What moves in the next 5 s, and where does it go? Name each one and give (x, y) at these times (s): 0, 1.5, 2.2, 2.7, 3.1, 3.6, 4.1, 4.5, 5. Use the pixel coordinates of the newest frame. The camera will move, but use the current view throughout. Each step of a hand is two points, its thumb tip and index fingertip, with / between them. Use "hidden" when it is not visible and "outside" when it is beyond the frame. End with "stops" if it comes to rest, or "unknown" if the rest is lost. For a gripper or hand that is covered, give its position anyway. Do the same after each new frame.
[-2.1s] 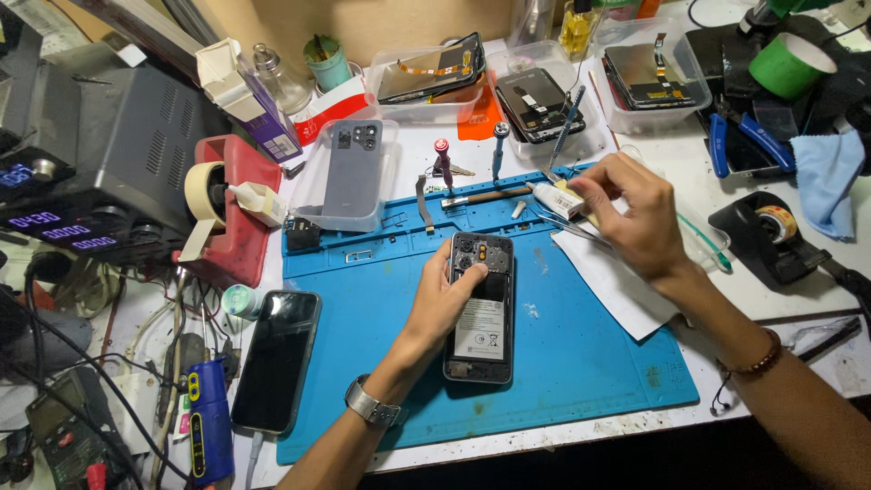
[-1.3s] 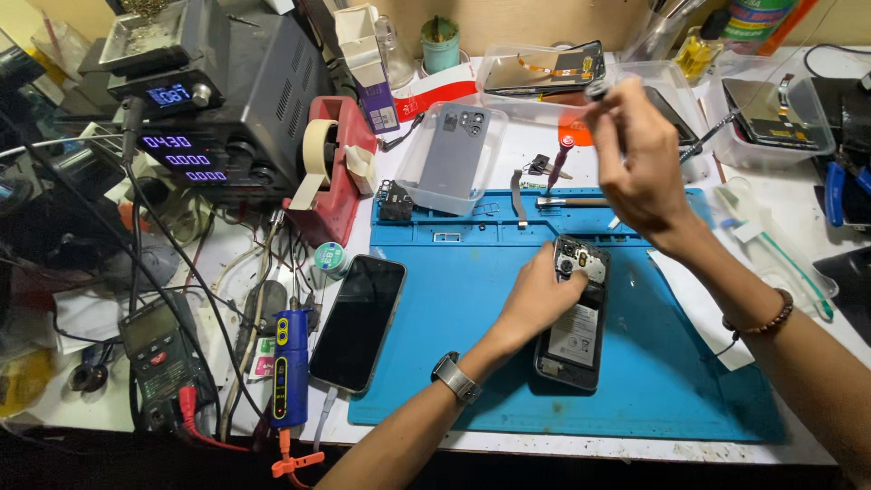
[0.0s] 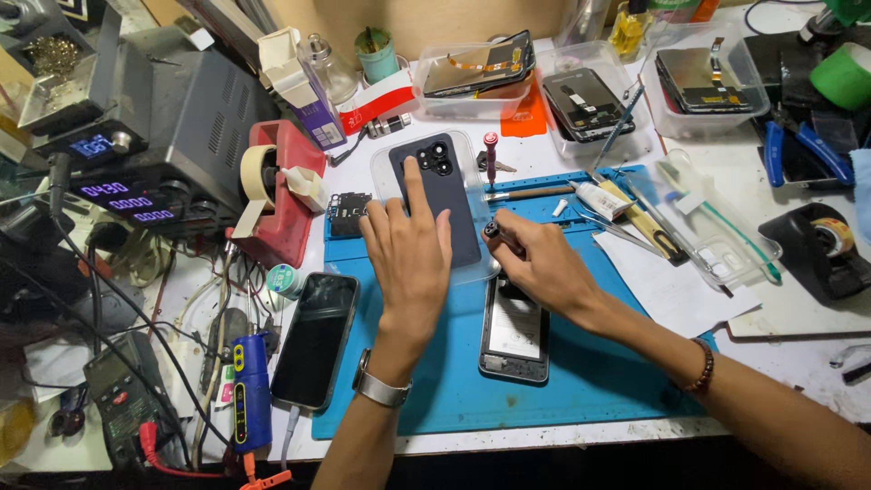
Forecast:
silver precision screwdriver: (495, 240) (524, 218) (517, 229) (528, 229) (523, 224) (520, 219) (522, 218) (529, 215) (531, 216)
dark blue phone back cover: (438, 199) (392, 163) stops
left hand: (443, 217)/(411, 166) (379, 168)/(389, 177) (364, 171)/(400, 160) (350, 190)/(374, 172) (349, 206)/(366, 179) (341, 209)/(361, 186) (359, 213)/(371, 187) (339, 216)/(368, 182) (296, 207)/(341, 182)
right hand: (492, 245)/(504, 263) (528, 228)/(521, 229) (518, 236)/(517, 226) (506, 231)/(491, 210) (499, 236)/(494, 216) (491, 227)/(486, 210) (489, 237)/(481, 181) (503, 245)/(483, 192) (500, 245)/(480, 191)

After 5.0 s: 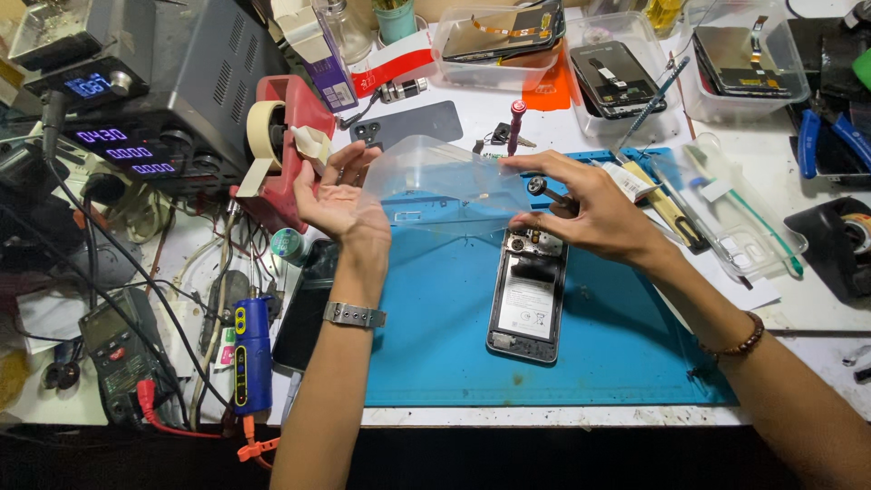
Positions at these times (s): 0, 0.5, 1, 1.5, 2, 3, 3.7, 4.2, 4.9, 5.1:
opened smartphone with exposed battery: (529, 293) (529, 293) (529, 293) (529, 293) (529, 293) (530, 293) (530, 288) (450, 189) (394, 164) (399, 168)
silver precision screwdriver: (553, 193) (558, 193) (603, 175) (612, 172) (597, 162) (558, 231) (568, 232) (584, 147) (514, 216) (506, 221)
clear plastic container: (442, 193) (444, 198) (483, 94) (420, 62) (406, 107) stops
left hand: (301, 171)/(350, 148) (311, 170)/(359, 151) (399, 158)/(435, 115) (380, 148)/(382, 112) (380, 146)/(375, 146) (495, 190)/(507, 189) (541, 261)/(538, 243) (450, 169)/(458, 161) (386, 148)/(381, 127) (393, 147)/(337, 104)
right hand: (517, 222)/(500, 163) (517, 226)/(503, 164) (550, 165)/(548, 121) (565, 154)/(556, 160) (558, 175)/(551, 153) (549, 308)/(567, 232) (556, 291)/(565, 230) (584, 173)/(560, 157) (507, 232)/(497, 220) (507, 235)/(493, 225)

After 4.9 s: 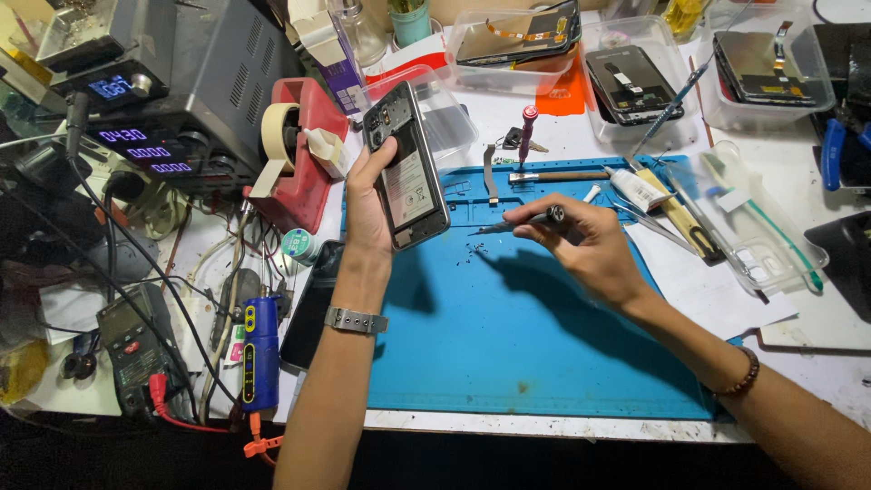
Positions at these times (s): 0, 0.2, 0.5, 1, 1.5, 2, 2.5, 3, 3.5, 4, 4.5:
opened smartphone with exposed battery: (406, 166) (411, 170) (423, 176) (513, 235) (526, 241) (535, 248) (557, 286) stops
silver precision screwdriver: (524, 222) (516, 227) (550, 188) (633, 151) (623, 156) (636, 144) (618, 201) (612, 206) (619, 208) (631, 208) (611, 217)
left hand: (397, 150)/(393, 129) (405, 150)/(350, 106) (418, 148)/(421, 119) (541, 220)/(534, 208) (554, 228)/(549, 218) (567, 240)/(539, 169) (569, 265)/(567, 241) (566, 264)/(563, 237) (572, 273)/(572, 240) (569, 272)/(568, 241) (566, 273)/(556, 238)
right hand: (517, 238)/(506, 226) (517, 240)/(503, 230) (544, 197)/(538, 188) (644, 144)/(647, 136) (625, 152)/(624, 144) (630, 148)/(631, 124) (627, 216)/(654, 186) (608, 227)/(647, 195) (613, 220)/(644, 187) (612, 217)/(662, 191) (612, 217)/(657, 196)

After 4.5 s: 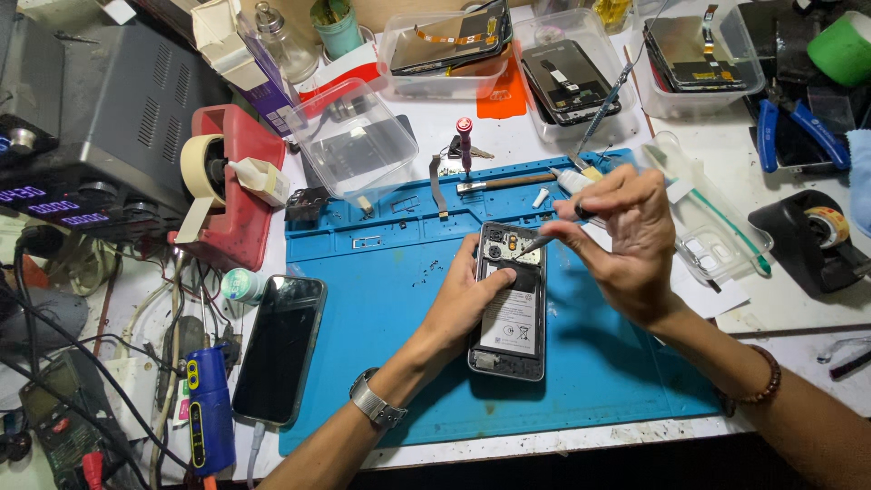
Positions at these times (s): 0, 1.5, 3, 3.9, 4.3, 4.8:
opened smartphone with exposed battery: (508, 302) (542, 321) (513, 320) stops
silver precision screwdriver: (551, 231) (566, 273) (550, 220) (547, 222) (495, 268) (487, 269)
left hand: (519, 287)/(507, 249) (419, 208)/(414, 230) (482, 277)/(483, 262) (484, 270)/(488, 261) (449, 238)/(432, 251) (418, 245)/(402, 270)
right hand: (553, 230)/(593, 206) (554, 306)/(546, 313) (555, 222)/(558, 205) (550, 221)/(567, 209) (506, 282)/(519, 255) (491, 281)/(506, 259)

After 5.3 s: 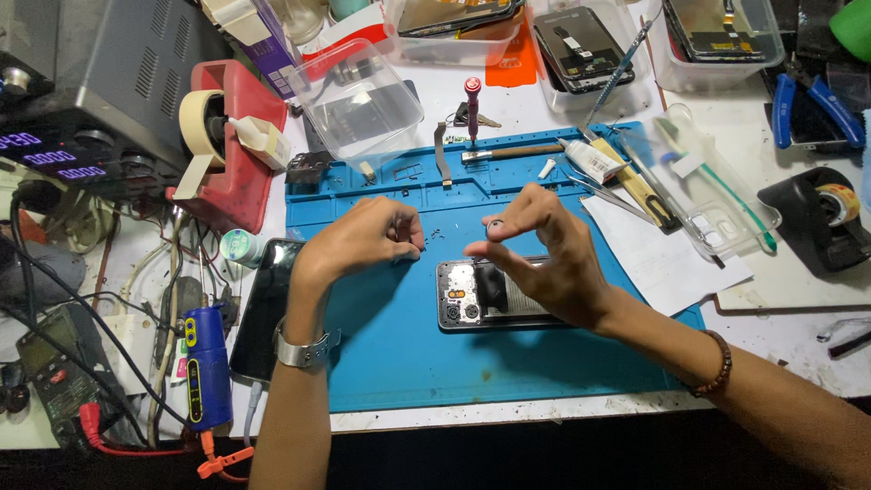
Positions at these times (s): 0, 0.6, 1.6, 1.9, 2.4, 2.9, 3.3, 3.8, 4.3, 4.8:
silver precision screwdriver: (493, 237) (486, 231) (556, 173) (556, 178) (562, 176) (564, 179) (652, 221) (631, 230) (626, 234) (624, 234)
left hand: (421, 257)/(419, 255) (425, 256)/(421, 258) (479, 217)/(486, 203) (485, 216)/(491, 207) (495, 227)/(492, 217) (511, 239)/(499, 206) (445, 190)/(434, 200) (430, 192)/(424, 205) (417, 213)/(418, 218) (418, 241)/(419, 239)
right hand: (489, 255)/(500, 237) (481, 248)/(493, 221) (580, 171)/(610, 144) (579, 177)/(618, 151) (589, 175)/(632, 156) (587, 177)/(631, 160) (668, 221)/(709, 200) (639, 228)/(665, 203) (610, 245)/(654, 222) (630, 240)/(656, 226)

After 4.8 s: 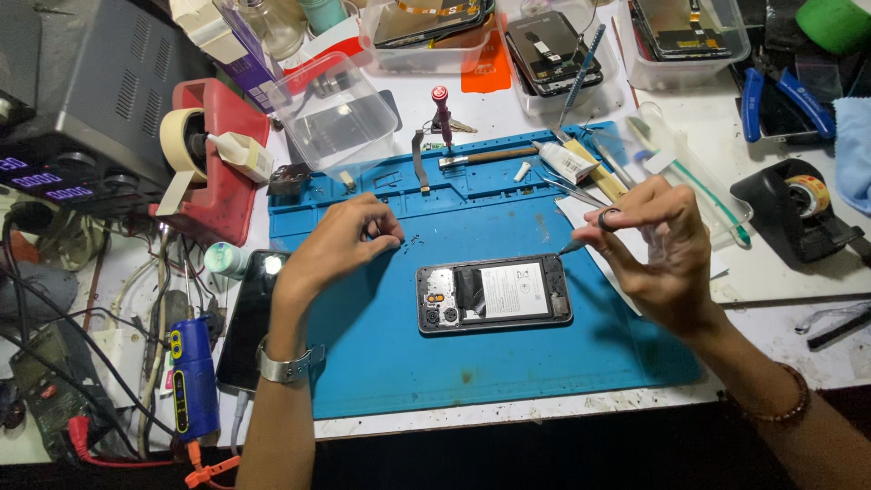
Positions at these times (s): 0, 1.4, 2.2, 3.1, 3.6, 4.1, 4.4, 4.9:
silver precision screwdriver: (589, 233) (558, 173) (537, 216) (435, 234) (426, 235) (450, 222) (478, 196) (475, 200)
left hand: (396, 248)/(397, 245) (442, 244)/(441, 238) (459, 248)/(460, 237) (341, 181)/(338, 174) (344, 179)/(345, 174) (366, 185)/(365, 178) (411, 202)/(414, 191) (419, 210)/(423, 200)
right hand: (596, 239)/(618, 224) (558, 179)/(561, 144) (541, 221)/(560, 203) (451, 243)/(445, 240) (442, 243)/(435, 242) (463, 228)/(454, 228) (480, 206)/(480, 197) (480, 213)/(477, 206)

